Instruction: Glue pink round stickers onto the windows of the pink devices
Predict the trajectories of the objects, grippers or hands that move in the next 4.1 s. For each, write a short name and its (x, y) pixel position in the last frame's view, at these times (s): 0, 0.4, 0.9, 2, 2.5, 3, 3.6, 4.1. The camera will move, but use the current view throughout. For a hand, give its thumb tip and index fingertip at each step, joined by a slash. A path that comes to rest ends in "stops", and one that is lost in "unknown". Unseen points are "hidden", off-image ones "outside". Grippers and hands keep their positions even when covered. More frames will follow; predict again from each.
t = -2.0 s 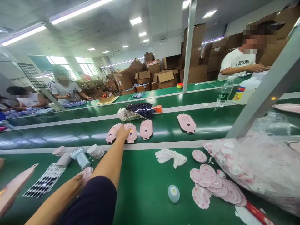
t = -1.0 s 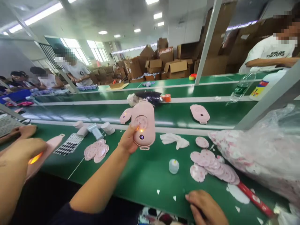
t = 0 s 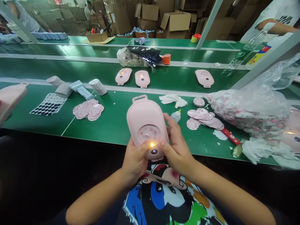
pink oval device with round window: (147, 128) (143, 126) (152, 119) (150, 120) (153, 120) (153, 122) (150, 121) (148, 120)
glue bottle with yellow nozzle: (176, 116) (174, 119) (196, 121) (180, 135) (181, 138) stops
left hand: (152, 140)/(147, 130) (144, 130)/(141, 122) (153, 134)/(148, 126) (151, 135)/(145, 127) (153, 139)/(148, 127) (154, 141)/(149, 128) (153, 139)/(148, 130) (151, 138)/(146, 128)
right hand: (168, 138)/(174, 114) (171, 121)/(173, 113) (190, 134)/(193, 108) (183, 138)/(179, 129) (187, 142)/(180, 132) (189, 144)/(180, 134) (185, 143)/(179, 133) (185, 143)/(177, 133)

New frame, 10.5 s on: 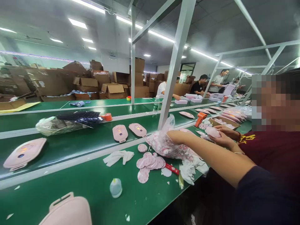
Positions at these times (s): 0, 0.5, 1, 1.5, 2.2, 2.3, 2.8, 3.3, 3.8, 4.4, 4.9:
small white bunny charm: hidden hidden (149, 175) outside outside outside outside outside outside outside outside
right hand: (166, 146)/(169, 143) (169, 137)/(169, 135) (147, 184)/(148, 169) outside outside outside outside outside outside outside outside

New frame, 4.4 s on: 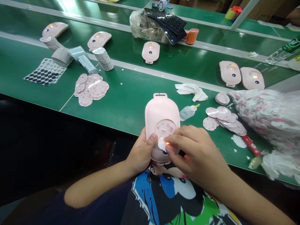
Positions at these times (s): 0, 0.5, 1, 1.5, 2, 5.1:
small white bunny charm: (163, 143) (173, 132) (171, 132) (169, 134) (171, 133) (192, 120)
left hand: (155, 131)/(158, 125) (155, 130)/(158, 126) (156, 129)/(158, 126) (161, 136)/(163, 128) (163, 135)/(164, 127) unknown
right hand: (170, 145)/(167, 144) (178, 136)/(178, 143) (175, 137)/(175, 143) (175, 138)/(180, 145) (174, 136)/(184, 141) unknown

